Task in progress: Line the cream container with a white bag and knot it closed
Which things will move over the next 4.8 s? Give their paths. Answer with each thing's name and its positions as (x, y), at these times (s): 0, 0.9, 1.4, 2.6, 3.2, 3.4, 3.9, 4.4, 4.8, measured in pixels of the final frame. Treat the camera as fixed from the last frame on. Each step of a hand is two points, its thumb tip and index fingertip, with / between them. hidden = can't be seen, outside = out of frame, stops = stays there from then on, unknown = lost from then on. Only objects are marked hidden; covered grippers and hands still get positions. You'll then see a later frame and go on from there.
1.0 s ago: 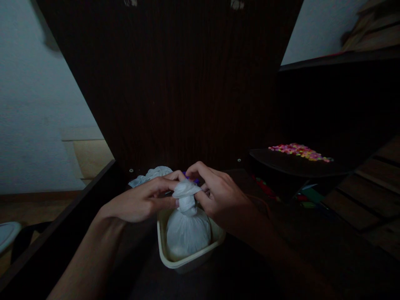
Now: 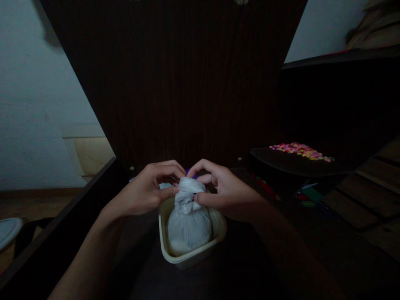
left hand: (187, 187)/(189, 189) (186, 198)/(182, 192) (181, 196)/(187, 189) (182, 162)/(173, 183) (194, 200)/(188, 176) (196, 195)/(189, 167) (195, 195)/(190, 164) (191, 195)/(193, 184) (196, 188)/(198, 179)
right hand: (195, 202)/(188, 182) (193, 205)/(194, 177) (197, 203)/(194, 178) (186, 206)/(179, 171) (191, 188)/(187, 169) (195, 190)/(183, 163) (189, 193)/(183, 184) (199, 184)/(198, 182) (198, 183)/(196, 183)

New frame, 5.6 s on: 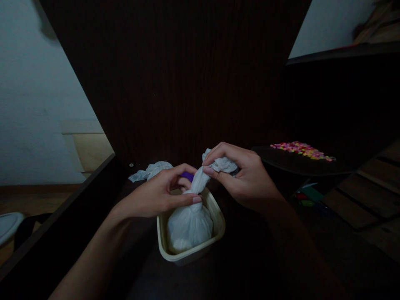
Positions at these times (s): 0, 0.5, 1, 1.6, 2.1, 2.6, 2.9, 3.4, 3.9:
filled white plastic bag: (191, 220) (186, 221) (184, 219) (203, 182) (221, 165) (215, 179) (213, 173) (212, 173) (208, 179)
cream plastic container: (190, 232) (190, 232) (190, 232) (190, 232) (190, 232) (187, 233) (189, 224) (193, 219) hidden
left hand: (202, 199)/(203, 184) (197, 206)/(197, 202) (194, 180)/(193, 182) (177, 158)/(177, 155) (172, 192)/(172, 180) (171, 255)/(162, 188) (179, 284)/(162, 186) (189, 266)/(175, 196) unknown
right hand: (205, 168)/(208, 171) (214, 157)/(214, 156) (190, 190)/(189, 161) (216, 151)/(222, 152) (227, 146)/(230, 143) (209, 170)/(215, 158) (207, 180)/(212, 165) (207, 180)/(211, 164) (199, 182)/(202, 163)

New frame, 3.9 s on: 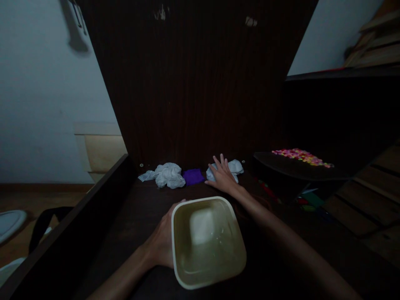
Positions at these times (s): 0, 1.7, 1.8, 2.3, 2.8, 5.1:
cream plastic container: hidden (202, 228) (201, 227) (196, 217) (192, 204) (201, 221)
purple cloth: (193, 176) (195, 167) (196, 167) (208, 154) (197, 238) hidden
right hand: (205, 183)/(208, 166) (199, 157)/(197, 161) (202, 155)/(198, 160) (209, 151)/(209, 145) (198, 226)/(190, 219) unknown

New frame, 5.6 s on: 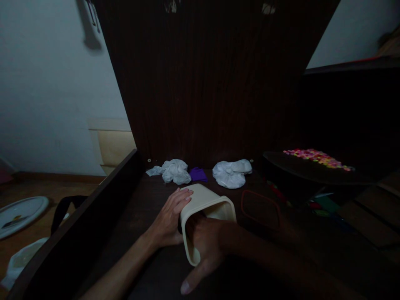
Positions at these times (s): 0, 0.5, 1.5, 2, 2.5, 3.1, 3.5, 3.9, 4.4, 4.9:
purple cloth: hidden hidden (204, 228) (204, 227) (203, 227) (215, 232) (208, 224) (202, 211) (208, 225) (215, 232)
left hand: (195, 233)/(192, 200) (194, 230)/(190, 197) (197, 237)/(192, 198) (196, 236)/(192, 199) (195, 230)/(191, 195) (195, 232)/(189, 192) (199, 235)/(195, 197) (198, 238)/(193, 198) (196, 234)/(192, 195) (194, 237)/(189, 191)

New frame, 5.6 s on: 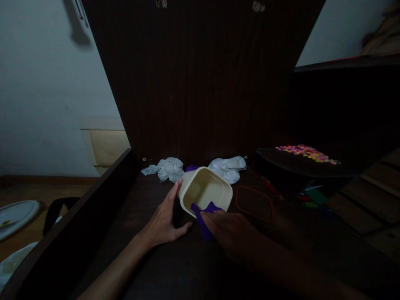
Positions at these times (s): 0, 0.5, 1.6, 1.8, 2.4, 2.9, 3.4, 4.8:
cream plastic container: (204, 193) (196, 202) (199, 212) (197, 211) (202, 214) (200, 214) (199, 217) (196, 202)
purple cloth: (207, 218) (185, 226) (190, 231) (190, 232) (193, 226) (199, 230) (207, 234) (183, 224)
left hand: (189, 222)/(179, 183) (191, 225)/(174, 184) (190, 226)/(186, 191) (189, 226)/(183, 188) (193, 230)/(189, 193) (189, 229)/(189, 193) (190, 233)/(184, 187) (187, 227)/(178, 185)
right hand: (213, 230)/(197, 217) (185, 242)/(174, 218) (181, 275)/(178, 226) (194, 250)/(184, 238) (195, 267)/(189, 224) (190, 269)/(189, 226) (210, 244)/(207, 238) (180, 237)/(176, 229)

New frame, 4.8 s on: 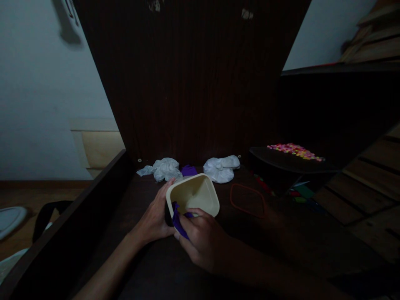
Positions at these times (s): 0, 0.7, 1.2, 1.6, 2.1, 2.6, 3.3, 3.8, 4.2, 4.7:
cream plastic container: (192, 200) (190, 208) (189, 208) (193, 211) (194, 212) (192, 211) (193, 211) (194, 212) (191, 212) (194, 201)
purple cloth: (180, 222) (178, 228) (181, 231) (184, 234) (186, 227) (188, 221) (187, 217) (192, 221) (195, 225) (194, 221)
left hand: (184, 225)/(174, 184) (181, 220)/(175, 187) (181, 220)/(176, 189) (183, 222)/(179, 190) (183, 222)/(182, 192) (181, 222)/(180, 192) (185, 222)/(181, 189) (184, 224)/(182, 192) (184, 226)/(179, 189) (181, 218)/(175, 184)
right hand: (177, 235)/(173, 227) (163, 278)/(179, 239) unknown

